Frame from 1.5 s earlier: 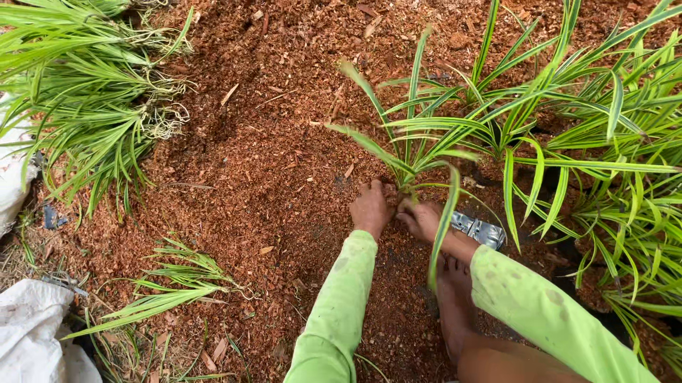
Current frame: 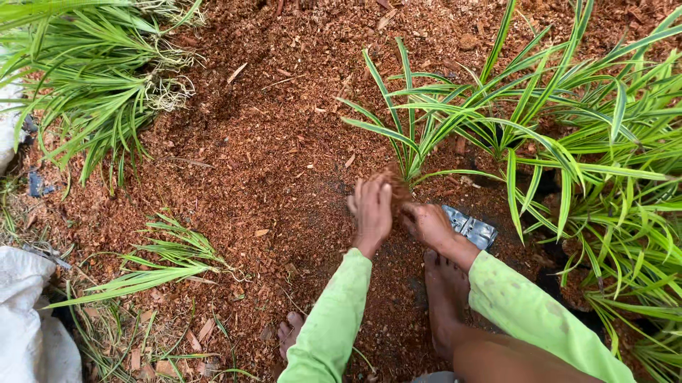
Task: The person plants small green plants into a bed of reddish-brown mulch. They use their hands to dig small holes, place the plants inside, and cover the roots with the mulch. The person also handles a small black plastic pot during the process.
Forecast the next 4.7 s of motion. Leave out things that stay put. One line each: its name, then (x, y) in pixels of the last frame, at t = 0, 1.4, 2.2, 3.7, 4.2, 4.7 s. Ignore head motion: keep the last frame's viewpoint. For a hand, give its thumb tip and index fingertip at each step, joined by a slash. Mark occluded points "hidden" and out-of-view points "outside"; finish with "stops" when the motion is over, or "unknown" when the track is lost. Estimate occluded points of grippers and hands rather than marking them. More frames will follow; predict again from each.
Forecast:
striped green plant in small black pot: (410, 165) (412, 191) (410, 183) (408, 191) (417, 190) (392, 173)
left hand: (387, 187)/(389, 179) (379, 180)/(387, 161) (401, 218)/(397, 198) (399, 206)/(398, 202) (388, 207)/(395, 204) (382, 214)/(384, 216)
right hand: (404, 219)/(400, 216) (407, 213)/(412, 199) (413, 208)/(416, 201) (395, 211)/(400, 203) (409, 207)/(413, 209) (403, 205)/(409, 190)

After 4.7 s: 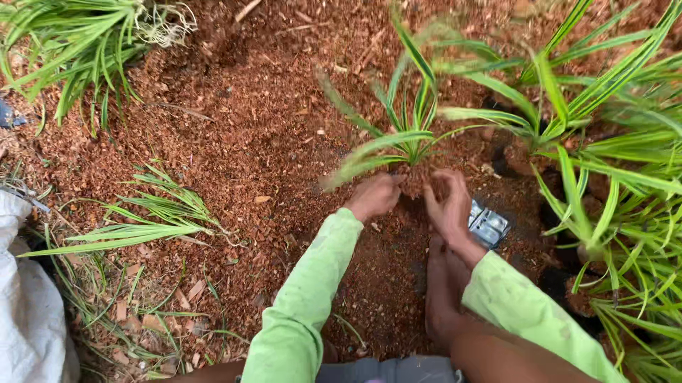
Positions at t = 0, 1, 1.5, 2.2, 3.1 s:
striped green plant in small black pot: (411, 154) (389, 155) (411, 161) (409, 152) (437, 169)
left hand: (393, 197)/(394, 199) (357, 176)/(358, 169) (410, 194)/(411, 190) (369, 209)/(378, 190) (422, 201)/(420, 183)
right hand: (418, 191)/(427, 176) (420, 181)/(424, 177) (428, 186)/(433, 188) (432, 189)/(433, 183) (423, 196)/(426, 202)

